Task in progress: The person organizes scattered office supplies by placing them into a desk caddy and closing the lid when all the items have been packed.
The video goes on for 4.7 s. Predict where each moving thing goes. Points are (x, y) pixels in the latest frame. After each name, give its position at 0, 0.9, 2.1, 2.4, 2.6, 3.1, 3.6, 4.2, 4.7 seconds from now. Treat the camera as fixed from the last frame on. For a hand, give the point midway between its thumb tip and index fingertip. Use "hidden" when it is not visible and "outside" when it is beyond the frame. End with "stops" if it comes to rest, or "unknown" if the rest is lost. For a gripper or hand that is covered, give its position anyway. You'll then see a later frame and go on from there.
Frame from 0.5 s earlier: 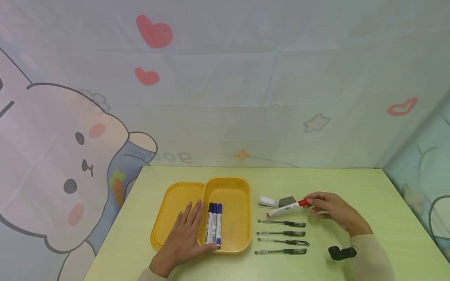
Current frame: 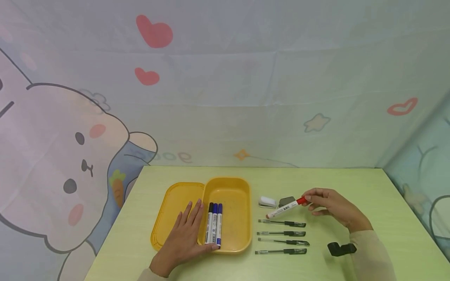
white marker with red cap: (287, 207) (283, 204) (268, 202) (262, 203) (257, 205) (247, 212) (237, 222) (230, 228) (228, 227)
right hand: (299, 194) (294, 189) (278, 185) (272, 186) (266, 187) (255, 191) (243, 199) (232, 205) (228, 202)

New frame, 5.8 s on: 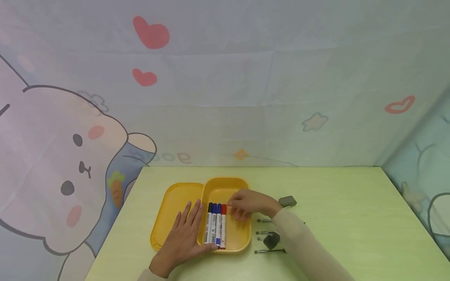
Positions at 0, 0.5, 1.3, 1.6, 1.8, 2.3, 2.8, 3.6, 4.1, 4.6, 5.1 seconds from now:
right hand: (227, 203) (231, 200) (241, 200) (248, 200) (253, 200) (263, 206) (276, 213) (292, 227) (298, 235) (298, 240) (298, 240)

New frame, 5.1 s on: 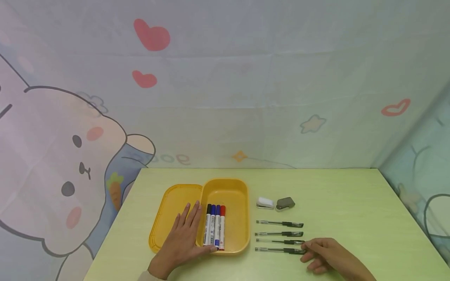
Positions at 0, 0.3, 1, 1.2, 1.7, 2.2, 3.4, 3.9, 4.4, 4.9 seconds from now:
black gel pen with clear barrel: (281, 251) (281, 250) (280, 246) (282, 250) (285, 244) (284, 233) (262, 210) (251, 215) (242, 223) (234, 227)
right hand: (297, 241) (296, 243) (296, 245) (297, 241) (298, 232) (298, 219) (272, 192) (259, 195) (246, 201) (235, 206)

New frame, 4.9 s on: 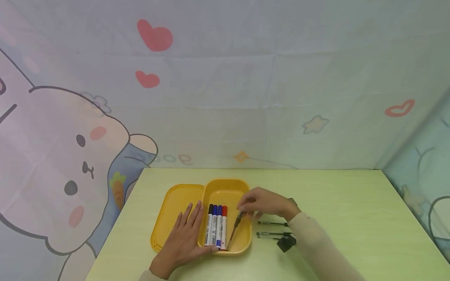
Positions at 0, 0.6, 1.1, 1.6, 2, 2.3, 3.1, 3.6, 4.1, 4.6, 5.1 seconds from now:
right hand: (237, 206) (233, 204) (232, 203) (232, 203) (232, 203) (235, 204) (256, 205) (267, 209) (278, 213) (286, 219) (292, 221)

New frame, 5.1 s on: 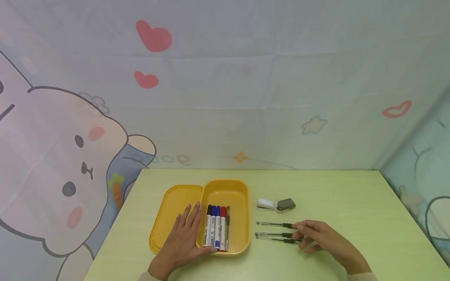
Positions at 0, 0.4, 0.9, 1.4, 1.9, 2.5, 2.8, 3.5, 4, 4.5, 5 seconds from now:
right hand: (290, 221) (293, 225) (295, 229) (300, 231) (301, 234) (298, 238) (298, 239) (301, 239) (299, 234) (300, 231) (300, 229)

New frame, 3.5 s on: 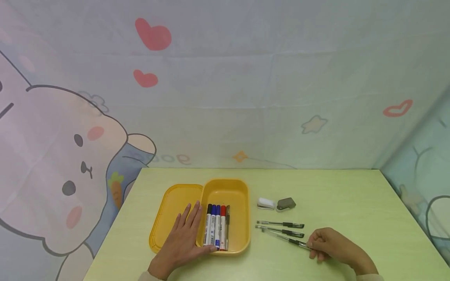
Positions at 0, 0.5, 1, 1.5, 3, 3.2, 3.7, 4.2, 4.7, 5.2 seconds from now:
black gel pen with clear barrel: (286, 239) (285, 241) (287, 239) (287, 238) (287, 231) (286, 230) (283, 224) (279, 217) (274, 212) (268, 211)
right hand: (301, 238) (299, 234) (300, 230) (300, 228) (299, 218) (298, 216) (296, 209) (293, 202) (288, 197) (281, 195)

